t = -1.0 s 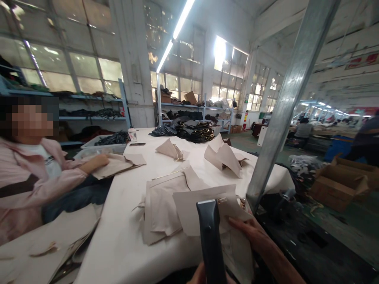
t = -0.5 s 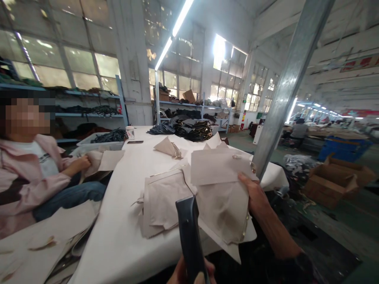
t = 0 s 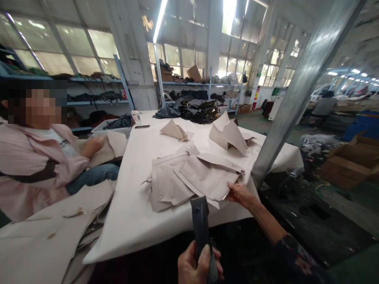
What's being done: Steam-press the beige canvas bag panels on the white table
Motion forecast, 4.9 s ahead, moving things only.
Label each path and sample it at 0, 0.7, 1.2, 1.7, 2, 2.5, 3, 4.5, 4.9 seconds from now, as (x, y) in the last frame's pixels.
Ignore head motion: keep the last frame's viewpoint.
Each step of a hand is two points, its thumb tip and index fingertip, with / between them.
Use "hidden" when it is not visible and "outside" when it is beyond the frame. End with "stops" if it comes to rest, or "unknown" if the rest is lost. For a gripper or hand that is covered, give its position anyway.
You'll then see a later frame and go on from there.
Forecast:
black handheld tool with hose: (202, 230) (210, 217) (212, 217) (206, 214) (198, 209) (204, 203) (211, 185) (192, 199) (211, 200)
beige canvas bag panel with zipper: (210, 174) (213, 174) (216, 170) (219, 169) (220, 170) (218, 172) (220, 169) (216, 173) (219, 171)
left hand: (211, 241)/(217, 256) (218, 213)/(221, 228) (219, 215)/(221, 229) (212, 209)/(215, 221) (207, 212)/(210, 222) (212, 207)/(216, 219) (216, 183)/(218, 193) (198, 197)/(203, 205) (218, 202)/(221, 210)
right hand: (226, 182)/(227, 187) (219, 188)/(219, 194) (219, 185)/(220, 192) (219, 184)/(220, 192) (224, 192)/(219, 184) (214, 171)/(221, 177) (214, 174)/(221, 182) (216, 181)/(217, 188) (216, 182)/(219, 191)

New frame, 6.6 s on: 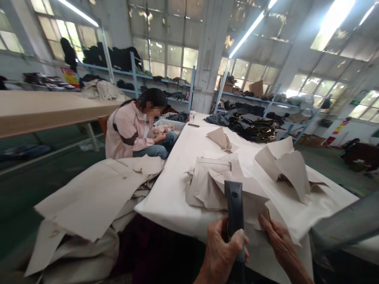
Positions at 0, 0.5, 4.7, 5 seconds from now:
black handheld tool with hose: (235, 215) (213, 216) hidden (293, 213)
beige canvas bag panel with zipper: (246, 197) (273, 200) (275, 205) (272, 202)
left hand: (242, 226)/(243, 236) (221, 231)/(223, 240) unknown
right hand: (259, 215)/(258, 225) (304, 213)/(298, 210) (333, 219)/(319, 224) (325, 215)/(317, 220)

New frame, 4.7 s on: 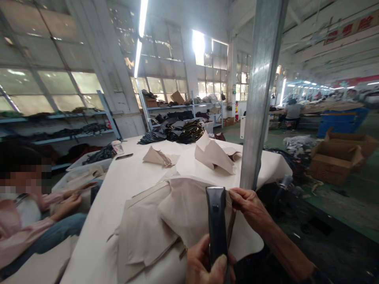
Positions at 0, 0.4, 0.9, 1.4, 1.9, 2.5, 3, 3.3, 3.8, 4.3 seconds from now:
black handheld tool with hose: hidden (207, 208) (216, 217) (170, 254) (165, 268) (156, 279) (194, 261) (201, 264) (186, 266) (199, 274)
beige canvas bag panel with zipper: (197, 209) (198, 205) (199, 209) (206, 227) (202, 232) (203, 180) (204, 199) (207, 201) (205, 205) (206, 205)
right hand: (230, 191)/(227, 200) (228, 190)/(228, 195) (228, 193)/(228, 196) (228, 205)/(227, 203) (220, 219)/(220, 218) (224, 170)/(226, 169) (226, 205)/(226, 203) (228, 207)/(227, 206) stops

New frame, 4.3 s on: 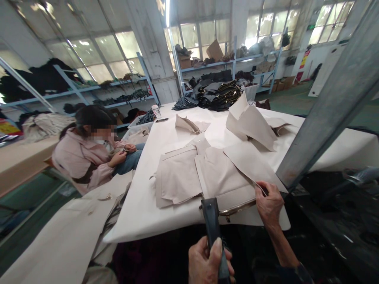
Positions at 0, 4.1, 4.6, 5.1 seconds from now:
black handheld tool with hose: (213, 230) hidden hidden (161, 182)
beige canvas bag panel with zipper: (231, 176) (165, 142) stops
right hand: (258, 186)/(257, 183) (170, 159)/(174, 166) (172, 157)/(176, 164) (173, 157)/(176, 164)

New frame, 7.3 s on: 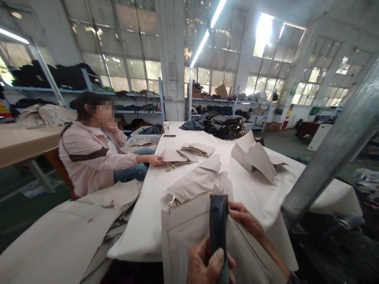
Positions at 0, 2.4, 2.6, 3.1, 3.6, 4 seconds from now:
black handheld tool with hose: (218, 231) (191, 234) (198, 223) (190, 208) (178, 231) (199, 240)
beige canvas bag panel with zipper: (204, 233) (234, 210) (236, 208) (238, 208) (228, 199) (229, 200)
left hand: (222, 240)/(229, 255) (197, 240)/(202, 257) (201, 224)/(207, 241) (195, 205)/(199, 215) (183, 234)/(188, 245) (205, 244)/(210, 261)
right hand: (229, 213)/(224, 204) (220, 198)/(223, 206) (222, 199)/(223, 208) (232, 206)/(234, 214) (224, 186)/(223, 192) (224, 188)/(222, 195)

